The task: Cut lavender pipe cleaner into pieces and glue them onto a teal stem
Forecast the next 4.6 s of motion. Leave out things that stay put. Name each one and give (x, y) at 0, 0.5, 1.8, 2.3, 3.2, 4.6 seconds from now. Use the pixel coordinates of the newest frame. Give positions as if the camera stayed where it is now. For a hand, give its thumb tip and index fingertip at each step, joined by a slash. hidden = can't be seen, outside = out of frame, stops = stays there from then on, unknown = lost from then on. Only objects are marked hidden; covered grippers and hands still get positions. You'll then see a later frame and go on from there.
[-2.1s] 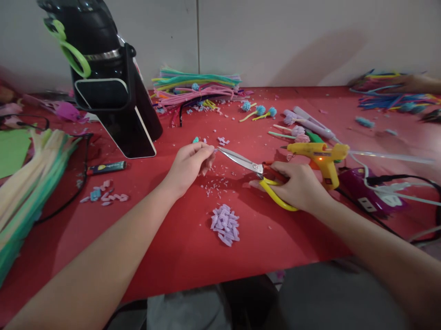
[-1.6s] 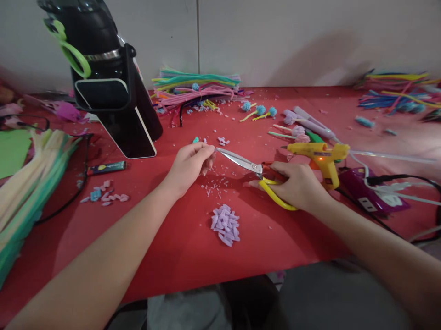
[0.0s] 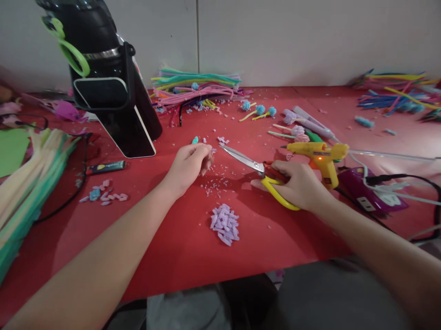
left hand: (210, 147)/(208, 161) (212, 147)/(210, 161) (214, 146)/(213, 160) (213, 146)/(212, 160) (215, 149)/(214, 158) (219, 150)/(217, 156)

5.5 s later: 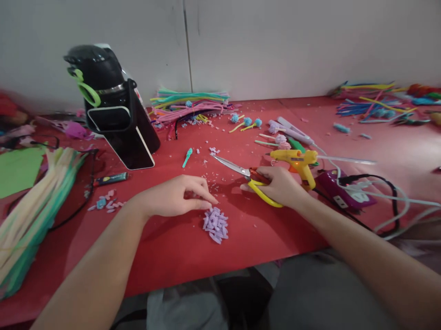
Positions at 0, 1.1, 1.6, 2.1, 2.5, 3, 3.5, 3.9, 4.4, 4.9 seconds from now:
yellow and red handled scissors: (246, 173) (260, 178) (255, 178) (248, 173) stops
small lavender pipe cleaner piece: hidden (214, 150) (197, 152) (200, 159) (198, 157) (208, 160) stops
left hand: (211, 208)/(218, 209) (209, 153)/(211, 152) (199, 145)/(198, 142) (204, 152)/(197, 160) (202, 147)/(193, 167) (207, 153)/(207, 168) (210, 154)/(206, 168) stops
right hand: (240, 187)/(267, 184) (266, 184)/(276, 185) (261, 187)/(270, 188) (245, 186)/(261, 186) (242, 188)/(264, 186) (242, 189)/(268, 187) stops

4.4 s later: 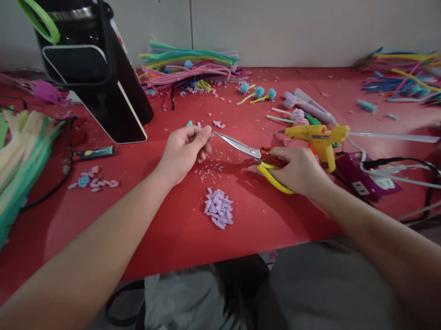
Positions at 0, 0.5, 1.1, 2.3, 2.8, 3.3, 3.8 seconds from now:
left hand: (214, 125)/(209, 143) (213, 126)/(208, 142) (214, 126)/(208, 142) (210, 125)/(205, 144) (213, 128)/(208, 142) (213, 134)/(209, 145) (207, 131)/(203, 147)

